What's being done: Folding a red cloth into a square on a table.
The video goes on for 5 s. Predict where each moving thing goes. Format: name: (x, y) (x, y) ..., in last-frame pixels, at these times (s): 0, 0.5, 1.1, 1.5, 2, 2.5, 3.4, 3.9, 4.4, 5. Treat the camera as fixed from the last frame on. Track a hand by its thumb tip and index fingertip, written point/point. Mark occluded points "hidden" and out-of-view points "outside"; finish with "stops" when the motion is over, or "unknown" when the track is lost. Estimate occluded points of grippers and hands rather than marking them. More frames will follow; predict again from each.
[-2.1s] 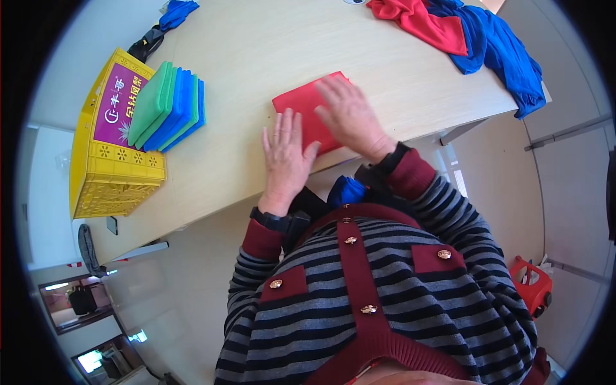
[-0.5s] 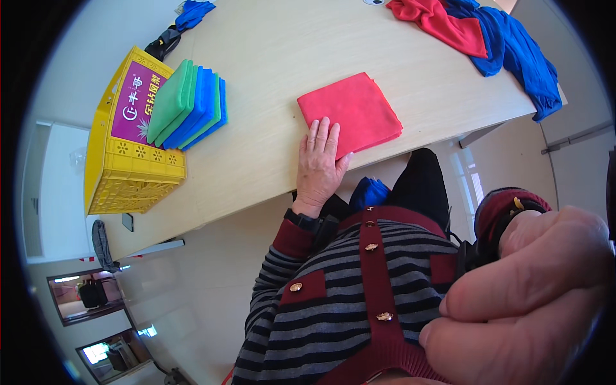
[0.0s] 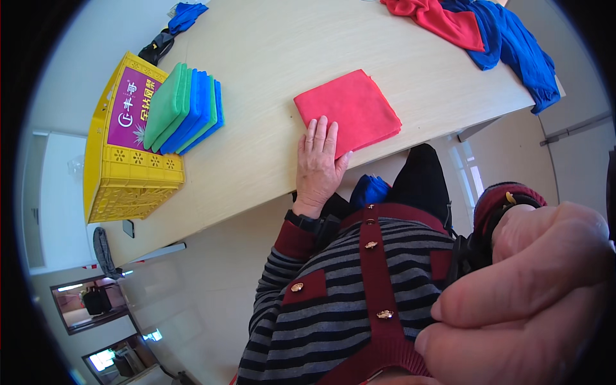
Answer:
right hand: (505, 208)/(486, 202) (547, 224)/(537, 221) (559, 231)/(552, 230) (558, 243)/(551, 244) (381, 103)/(379, 111) (317, 128)/(313, 105) (335, 108)/(332, 85) (345, 101)/(345, 79) (332, 119)/(329, 95) (364, 107)/(362, 84)

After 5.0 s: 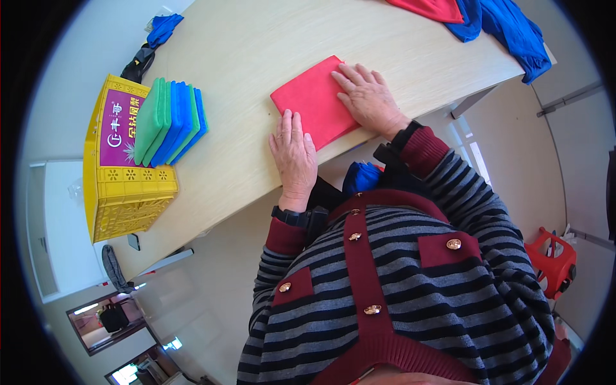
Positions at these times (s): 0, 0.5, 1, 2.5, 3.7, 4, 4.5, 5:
left hand: (308, 135)/(294, 114) (311, 110)/(297, 90) (317, 111)/(295, 90) (316, 126)/(297, 105) (322, 146)/(311, 120) (316, 149)/(306, 129) (312, 139)/(306, 125) (305, 140)/(302, 123)
right hand: (341, 94)/(336, 72) (315, 95)/(312, 72) (327, 87)/(327, 65) (334, 88)/(333, 66) (358, 100)/(355, 76) (353, 95)/(349, 69) (311, 98)/(311, 73) (312, 98)/(311, 74)

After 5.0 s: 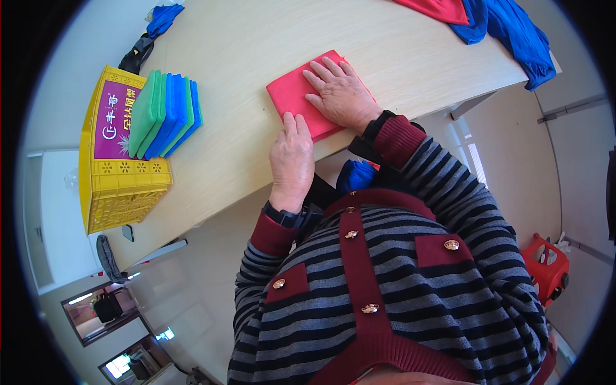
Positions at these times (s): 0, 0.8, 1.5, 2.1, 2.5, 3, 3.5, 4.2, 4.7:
folded red cloth: (316, 97) (315, 100) (315, 99) (312, 101) (296, 107) (304, 103) stops
left hand: (299, 136)/(296, 119) (285, 123)/(277, 102) (308, 109)/(290, 87) (310, 126)/(290, 108) (320, 151)/(301, 133) (312, 101)/(295, 81) unknown
right hand: (308, 94)/(309, 69) (306, 96)/(306, 71) (320, 87)/(320, 62) (328, 97)/(334, 77) (297, 109)/(296, 83) (304, 105)/(306, 73) (308, 104)/(317, 70) (316, 93)/(332, 62) (304, 97)/(313, 67)

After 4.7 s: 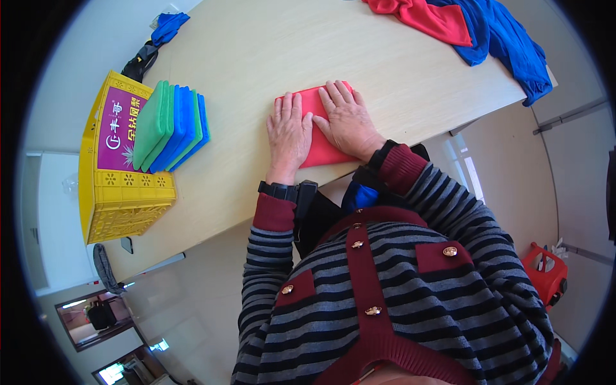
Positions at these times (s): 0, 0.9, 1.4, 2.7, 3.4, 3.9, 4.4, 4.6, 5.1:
folded red cloth: (315, 123) (311, 125) (307, 133) (303, 132) (296, 134) (298, 137) (303, 129) (301, 129) (296, 136)
left hand: (309, 115)/(296, 95) (308, 134)/(292, 114) (306, 146)/(287, 127) (291, 142)/(275, 121) (290, 147)/(272, 125) (280, 159)/(263, 140) (293, 139)/(278, 118) (293, 140)/(277, 118) (288, 146)/(274, 126)
right hand: (315, 117)/(324, 88) (309, 128)/(311, 98) unknown

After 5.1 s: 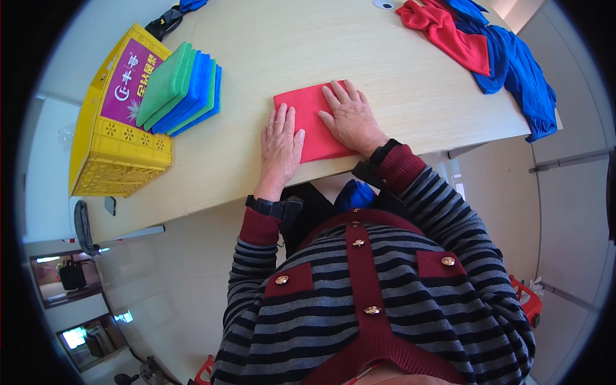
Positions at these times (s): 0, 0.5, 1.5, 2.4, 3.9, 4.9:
folded red cloth: (314, 121) (294, 170) (145, 72) (153, 81) stops
loose red cloth: (450, 38) (450, 38) (450, 38) (450, 38) (450, 35) (487, 226)
left hand: (299, 132)/(289, 109) (273, 191)/(281, 184) (133, 81)/(138, 76) (283, 142)/(286, 144) (306, 150)/(306, 149) (307, 154)/(307, 151)
right hand: (321, 113)/(328, 87) (301, 156)/(295, 126) (349, 136)/(345, 118) (444, 66)/(443, 66) (475, 62)/(475, 63) (543, 222)/(541, 220)

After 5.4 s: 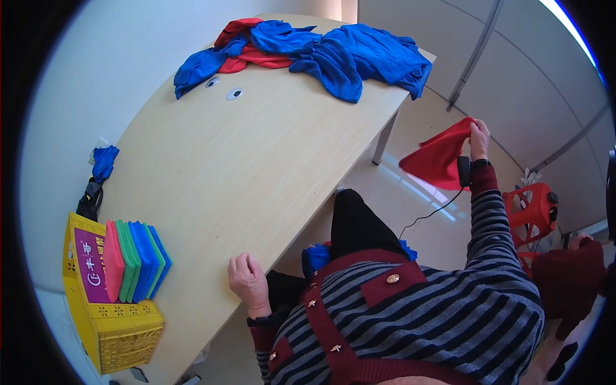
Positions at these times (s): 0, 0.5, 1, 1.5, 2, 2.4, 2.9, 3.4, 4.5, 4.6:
loose red cloth: (439, 158) (439, 188) (425, 189) (442, 52) (240, 191) (239, 198) (241, 198) (238, 203) (237, 211) (239, 210)
right hand: (465, 127)/(462, 128) (480, 150)/(477, 150) (448, 143)/(446, 142) (376, 48)/(372, 38) (258, 254)/(253, 252) (273, 170)/(270, 162) (288, 147)/(292, 143) (339, 124)/(338, 124) (245, 199)/(228, 196) (242, 204)/(225, 200)

